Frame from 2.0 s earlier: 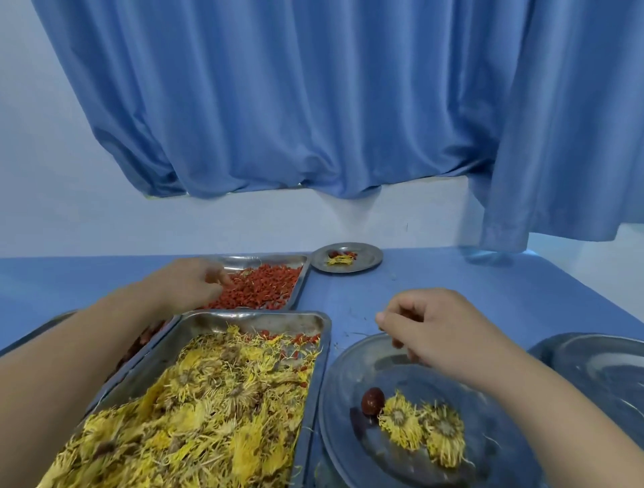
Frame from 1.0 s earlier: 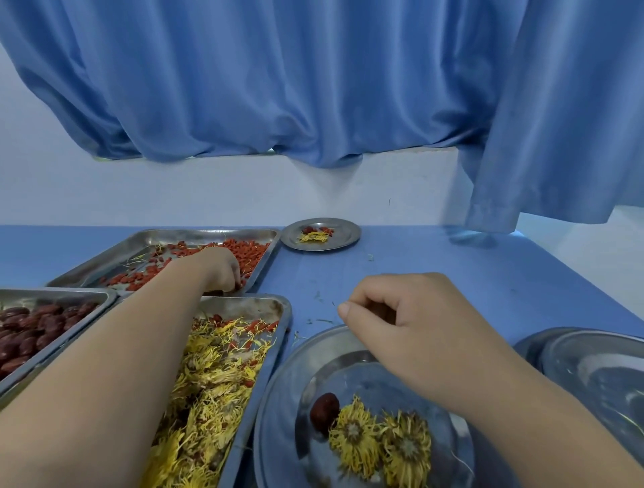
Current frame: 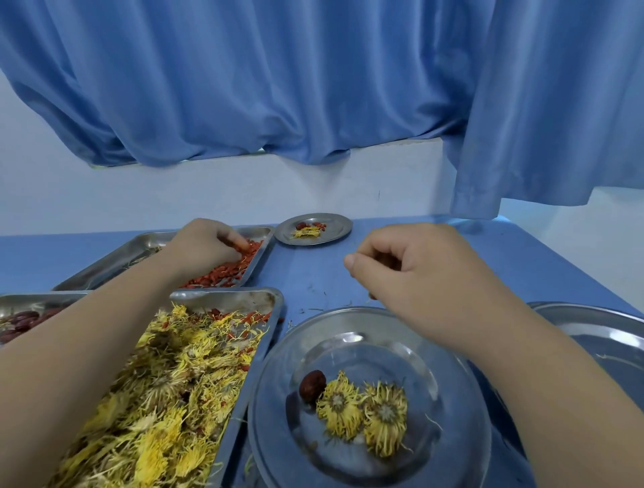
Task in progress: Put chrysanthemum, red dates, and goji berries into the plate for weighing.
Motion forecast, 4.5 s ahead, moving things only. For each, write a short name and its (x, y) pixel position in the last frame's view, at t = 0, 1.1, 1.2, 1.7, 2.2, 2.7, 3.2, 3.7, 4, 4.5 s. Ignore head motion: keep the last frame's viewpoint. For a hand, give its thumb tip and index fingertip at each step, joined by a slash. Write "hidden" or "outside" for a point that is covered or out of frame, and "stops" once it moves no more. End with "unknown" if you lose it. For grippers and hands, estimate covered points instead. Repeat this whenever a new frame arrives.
pinch of goji berries: (238, 253) (368, 330) (371, 339) (364, 348) (362, 346) (361, 352) (358, 345) stops
left hand: (240, 254)/(249, 248) (377, 344)/(385, 335) (381, 342)/(381, 339) (380, 332)/(374, 336) (362, 330)/(373, 331) (371, 341)/(365, 332) (385, 320)/(386, 323) (370, 332)/(383, 310) (365, 319)/(376, 313) (251, 343)/(279, 331)
right hand: (346, 254)/(361, 283) (427, 215)/(448, 261) (431, 216)/(452, 260) (450, 391)/(481, 425) (484, 429)/(530, 479) (489, 424)/(501, 448) (487, 425)/(500, 451) (480, 428)/(493, 454) (473, 428)/(486, 455) (460, 426)/(489, 451)

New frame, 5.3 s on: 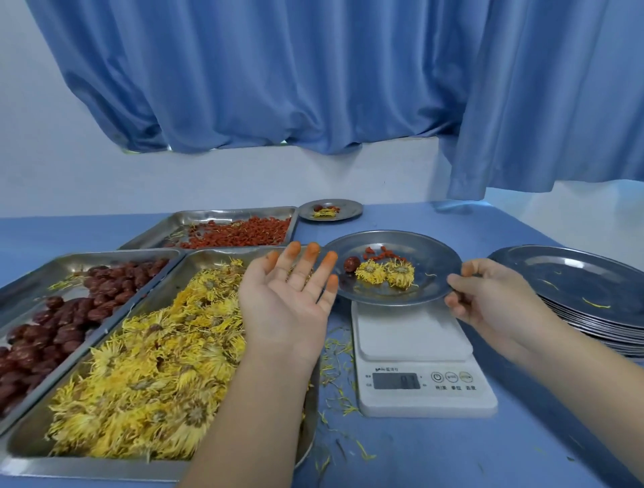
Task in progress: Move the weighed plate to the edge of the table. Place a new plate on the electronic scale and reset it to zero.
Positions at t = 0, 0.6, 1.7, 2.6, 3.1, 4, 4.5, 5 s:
round steel plate: (389, 268) (346, 228) (329, 235) (339, 238) stops
round steel plate: (579, 285) (579, 285) (579, 285) (579, 285) (578, 286) (440, 292) (418, 307) (416, 307)
left hand: (281, 250)/(306, 241) (249, 248)/(289, 229) (263, 242)/(303, 225) (348, 259)/(369, 256) (339, 260)/(360, 258) (318, 252)/(334, 247) (334, 253)/(347, 249) (334, 254)/(347, 249)
right hand: (447, 280)/(462, 276) (380, 240)/(376, 231) (351, 238)/(350, 237) (562, 307)/(550, 308) (570, 313)/(586, 316) (500, 322)/(497, 335) (472, 344)/(465, 341) (488, 350)/(498, 364)

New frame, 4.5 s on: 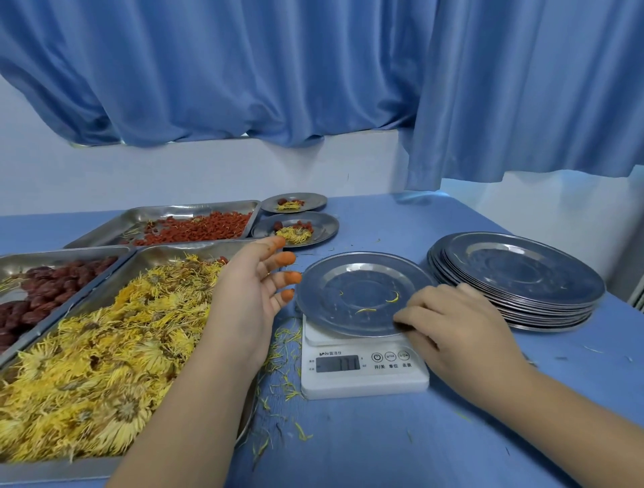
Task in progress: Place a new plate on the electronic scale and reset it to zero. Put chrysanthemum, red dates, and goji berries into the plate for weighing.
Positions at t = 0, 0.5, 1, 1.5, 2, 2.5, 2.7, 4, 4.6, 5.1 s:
dried yellow chrysanthemum: hidden hidden hidden hidden hidden hidden hidden hidden (185, 266) (182, 253)
left hand: (273, 241)/(287, 237) (273, 242)/(287, 237) (275, 243)/(289, 239) (279, 243)/(293, 239) (285, 251)/(297, 246) (307, 264)/(319, 261) (323, 262)/(340, 269) (167, 264)/(178, 256) (187, 277)/(180, 286) (199, 250)/(190, 251)
right hand: (411, 324)/(404, 321) (417, 327)/(428, 341) (410, 374)/(402, 363) (396, 371)/(406, 362) (448, 331)/(448, 333) (440, 332)/(438, 333) (418, 293)/(413, 295) (366, 325)/(361, 328) stops

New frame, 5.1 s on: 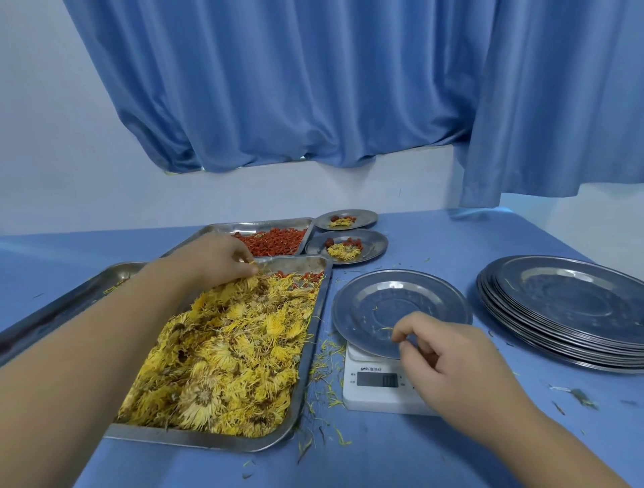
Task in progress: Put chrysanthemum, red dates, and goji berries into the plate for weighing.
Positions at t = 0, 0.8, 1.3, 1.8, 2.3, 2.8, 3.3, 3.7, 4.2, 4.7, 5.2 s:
dried yellow chrysanthemum: (247, 270) (314, 260) (399, 311) stops
dried red date: hidden hidden hidden hidden hidden hidden (161, 299) (195, 259) (347, 267) (375, 297) (375, 297)
left hand: (260, 267)/(253, 267) (314, 242)/(328, 246) (411, 278)/(395, 293) (327, 259)/(339, 269) (171, 260)/(174, 264) (150, 295)/(177, 294) (161, 302)/(162, 303) (190, 240)/(201, 238) (349, 275)/(367, 262) (354, 253)/(362, 248) (266, 220)/(269, 223)
right hand: (403, 348)/(397, 352) (426, 328)/(421, 329) (456, 308)/(453, 310) (389, 325)/(381, 326) (316, 332)/(309, 332) (315, 333)/(309, 334) (316, 336)/(309, 337) (355, 311)/(339, 313) (446, 278)/(437, 264) (414, 262)/(406, 252) (383, 214)/(378, 214)

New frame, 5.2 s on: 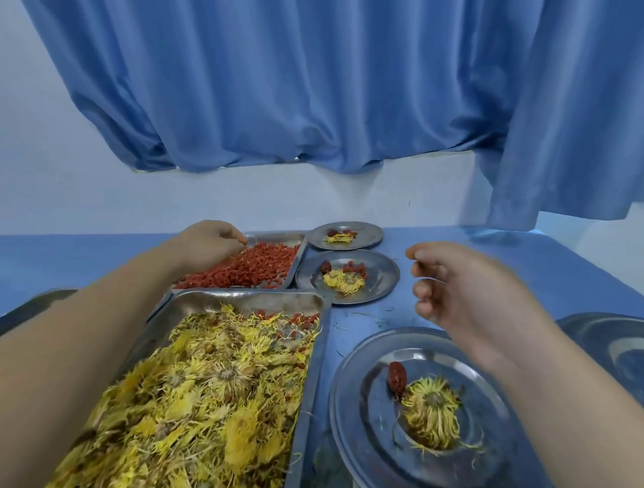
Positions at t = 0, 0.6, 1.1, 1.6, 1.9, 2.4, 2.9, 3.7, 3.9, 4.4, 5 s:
pinch of goji berries: hidden hidden (259, 282) (278, 258) (356, 280) (426, 336) (422, 367) stops
left hand: (242, 244)/(247, 248) (267, 281)/(273, 286) (254, 283)/(265, 283) (281, 255)/(290, 251) (355, 274)/(371, 270) (437, 336)/(452, 330) (427, 343)/(444, 338) (443, 321)/(457, 302) (430, 335)/(458, 335) (327, 320)/(372, 312) (348, 334)/(379, 331)
right hand: (412, 257)/(405, 257) (399, 267)/(395, 268) (408, 260)/(404, 262) (428, 245)/(426, 246) (457, 223)/(455, 223) (480, 198)/(479, 198) (494, 192)/(490, 191) (513, 179)/(511, 180) (490, 201)/(484, 205) (526, 199)/(510, 217) (534, 438)/(519, 428)

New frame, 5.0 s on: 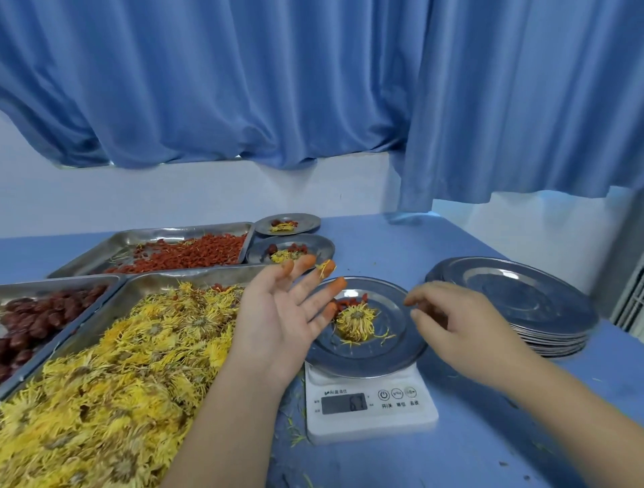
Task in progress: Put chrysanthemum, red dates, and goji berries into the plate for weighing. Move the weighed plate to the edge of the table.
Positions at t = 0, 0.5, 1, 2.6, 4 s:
round steel plate: (360, 326) (356, 325) (365, 261) (340, 217) (353, 217)
left hand: (296, 262)/(317, 258) (288, 238)/(310, 229) (244, 182)/(268, 172) (239, 201)/(276, 187) (359, 243)/(379, 245)
right hand: (411, 314)/(402, 309) (420, 331)/(421, 327) (415, 276)/(419, 273) (346, 221)/(349, 221) (494, 319)/(480, 303)

